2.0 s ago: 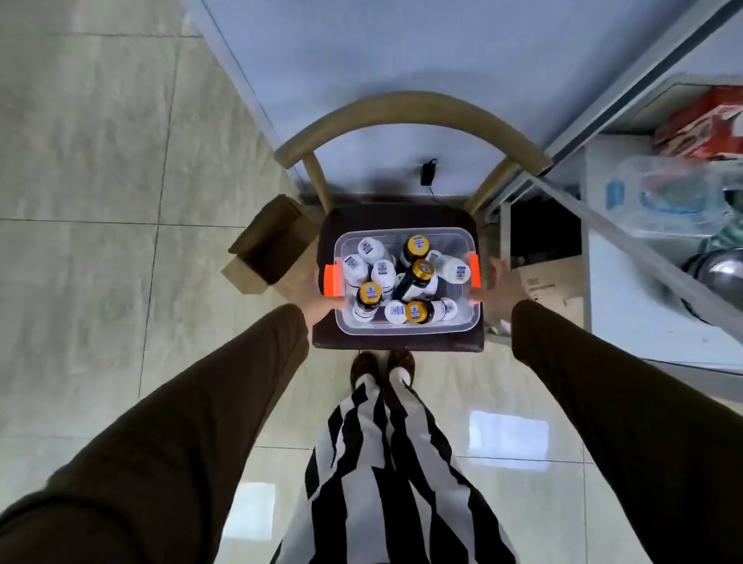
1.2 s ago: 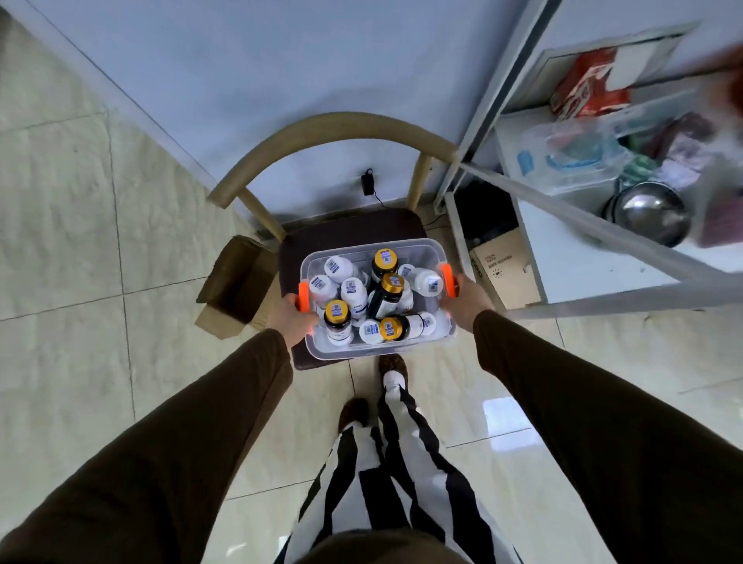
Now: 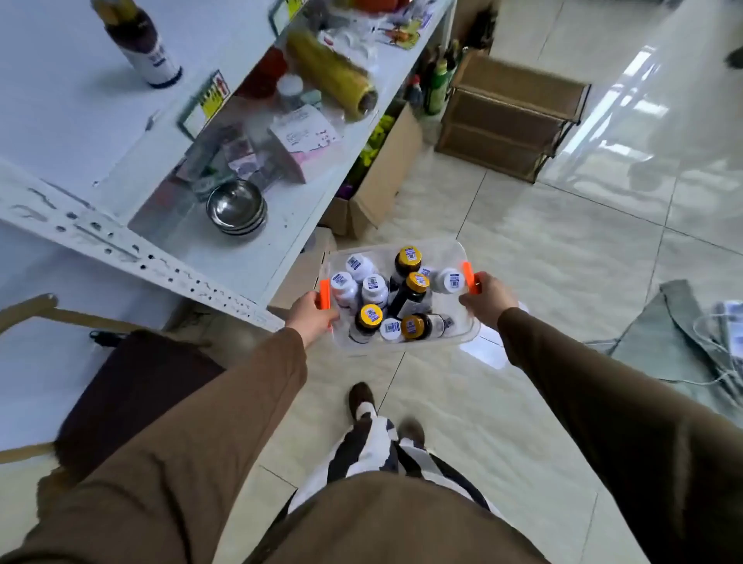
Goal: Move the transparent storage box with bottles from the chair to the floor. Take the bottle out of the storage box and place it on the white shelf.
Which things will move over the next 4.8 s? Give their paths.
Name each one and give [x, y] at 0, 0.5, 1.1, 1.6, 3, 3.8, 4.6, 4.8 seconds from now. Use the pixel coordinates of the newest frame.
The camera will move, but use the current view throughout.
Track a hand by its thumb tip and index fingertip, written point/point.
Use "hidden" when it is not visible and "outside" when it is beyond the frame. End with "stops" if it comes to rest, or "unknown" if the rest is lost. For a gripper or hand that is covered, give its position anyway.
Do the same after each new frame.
transparent storage box with orange latches: [398, 297] [472, 179] [533, 83] [556, 40] [557, 56] stops
white bottle with blue label: [344, 287] [344, 287] [344, 287] [344, 287] [344, 287] [533, 25] outside outside
dark bottle with orange cap: [410, 294] [410, 294] [410, 294] [410, 294] [410, 294] [570, 29] outside outside
left hand: [336, 317]/[329, 311] [416, 180]/[411, 173] [489, 75]/[480, 78] [519, 33]/[516, 26] [531, 32]/[530, 21] [530, 25]/[527, 20] outside outside
right hand: [465, 299]/[466, 289] [528, 199]/[531, 194] [581, 99]/[582, 99] [594, 57]/[598, 57] [584, 37]/[578, 27] [576, 30]/[573, 24] outside outside

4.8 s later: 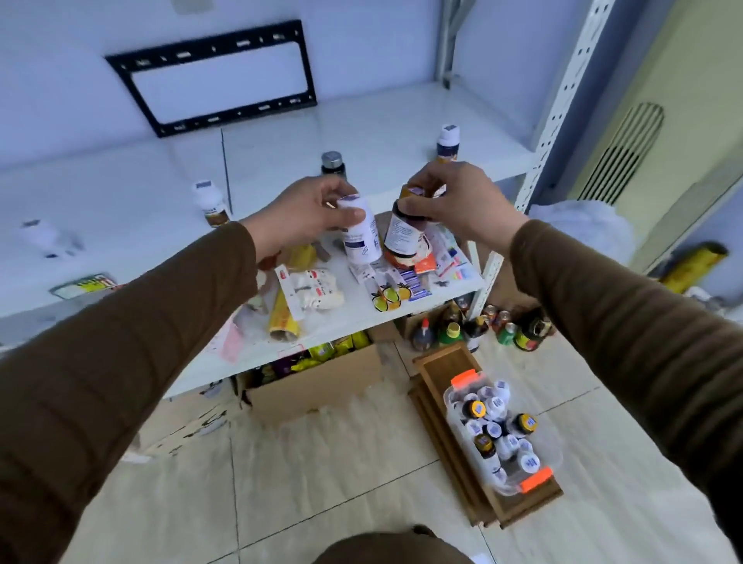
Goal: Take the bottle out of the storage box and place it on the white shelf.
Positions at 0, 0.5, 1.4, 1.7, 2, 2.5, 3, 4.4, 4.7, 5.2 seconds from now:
white bottle with blue label: [359, 229] [305, 228] [46, 251] outside outside outside outside [33, 197] [54, 209] [54, 218]
dark bottle with orange cap: [406, 226] [350, 215] [7, 222] outside outside outside outside stops
left hand: [362, 216]/[357, 201] [304, 212]/[290, 203] outside outside outside outside outside [18, 181]/[5, 175] [50, 197]/[37, 189] [57, 213]/[48, 204]
right hand: [402, 201]/[413, 193] [338, 195]/[342, 182] outside outside outside outside outside [48, 195]/[60, 185] [83, 196]/[89, 186] [88, 194]/[94, 186]

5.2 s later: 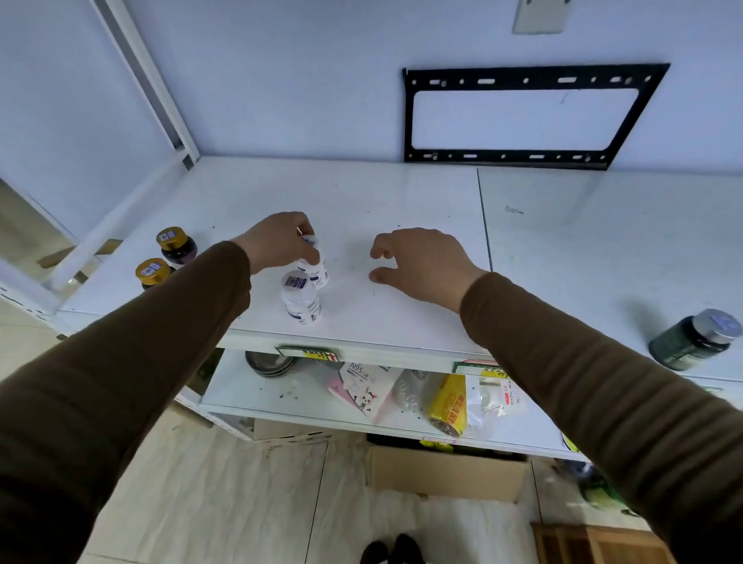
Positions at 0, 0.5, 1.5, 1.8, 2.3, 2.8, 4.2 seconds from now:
left hand: [317, 262]/[311, 246] [334, 240]/[315, 209] [667, 563]/[663, 485] outside outside outside outside
right hand: [372, 269]/[374, 253] [383, 266]/[385, 241] outside outside outside outside outside

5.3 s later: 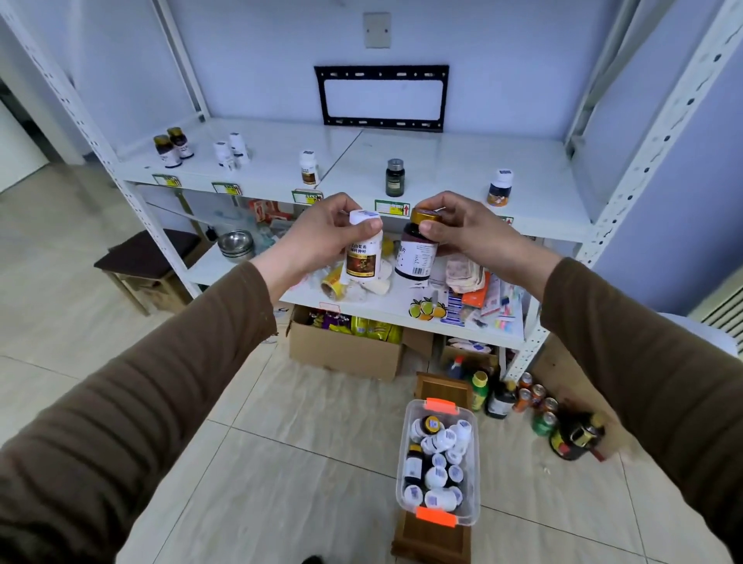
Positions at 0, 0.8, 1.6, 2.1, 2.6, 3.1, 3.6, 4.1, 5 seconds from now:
dark bottle with orange cap: [418, 244] [247, 179] [179, 112] [194, 122] [194, 138] stops
white bottle with brown label: [363, 244] [216, 185] [153, 116] [164, 98] [173, 108] [174, 106] [215, 95] [279, 116] [323, 166]
left hand: [383, 222]/[365, 224] [211, 164]/[213, 166] [144, 93]/[143, 98] [155, 77]/[153, 83] [162, 87]/[162, 91] [163, 86]/[162, 88] [202, 80]/[200, 78] [266, 100]/[266, 98] [324, 150]/[319, 146]
right hand: [420, 226]/[418, 215] [241, 164]/[238, 156] [176, 99]/[174, 91] [190, 110]/[186, 107] [191, 128]/[185, 127] [193, 125]/[187, 113] [216, 109]/[217, 104] [282, 124]/[284, 120] [342, 141]/[340, 136]

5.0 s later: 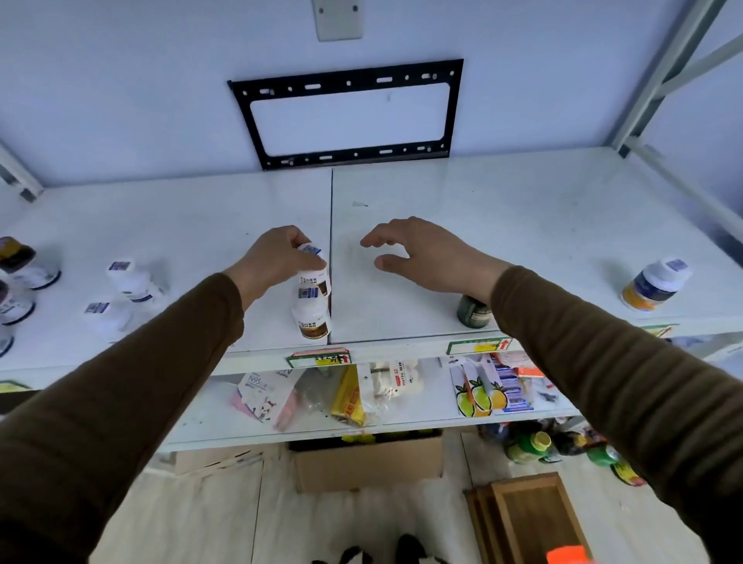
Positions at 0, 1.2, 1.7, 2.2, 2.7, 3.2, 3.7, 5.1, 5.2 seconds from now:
left hand: [325, 263]/[311, 253] [421, 438]/[422, 379] outside outside outside outside outside outside outside
right hand: [378, 259]/[365, 244] [530, 456]/[513, 394] outside outside outside outside outside outside outside

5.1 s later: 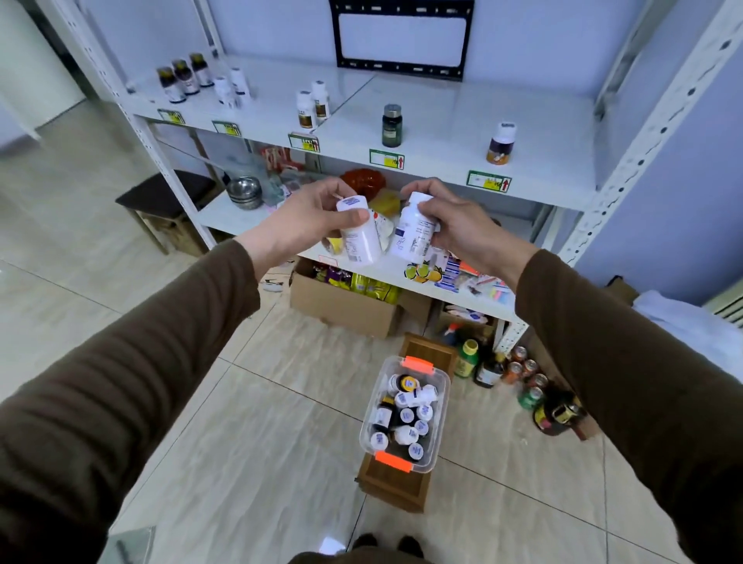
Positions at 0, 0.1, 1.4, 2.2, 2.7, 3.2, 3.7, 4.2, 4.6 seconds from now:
white bottle with brown label: [359, 229] [357, 228] [178, 143] [177, 62] [213, 58] [228, 63] [239, 37] [285, 39] [322, 65]
white bottle with blue label: [413, 227] [411, 223] [208, 131] [227, 60] [258, 67] [256, 76] stops
left hand: [366, 214]/[355, 209] [366, 209]/[354, 207] [168, 116]/[176, 116] [172, 41]/[175, 46] [211, 40]/[207, 40] [224, 45]/[223, 46] [234, 22]/[233, 19] [282, 25]/[279, 20] [319, 50]/[317, 46]
right hand: [416, 208]/[401, 198] [404, 201]/[399, 196] [189, 113]/[190, 104] [214, 48]/[216, 37] [251, 60]/[249, 49] [254, 76]/[248, 65] [264, 55]/[260, 42] [305, 56]/[305, 49] [335, 67]/[335, 63]

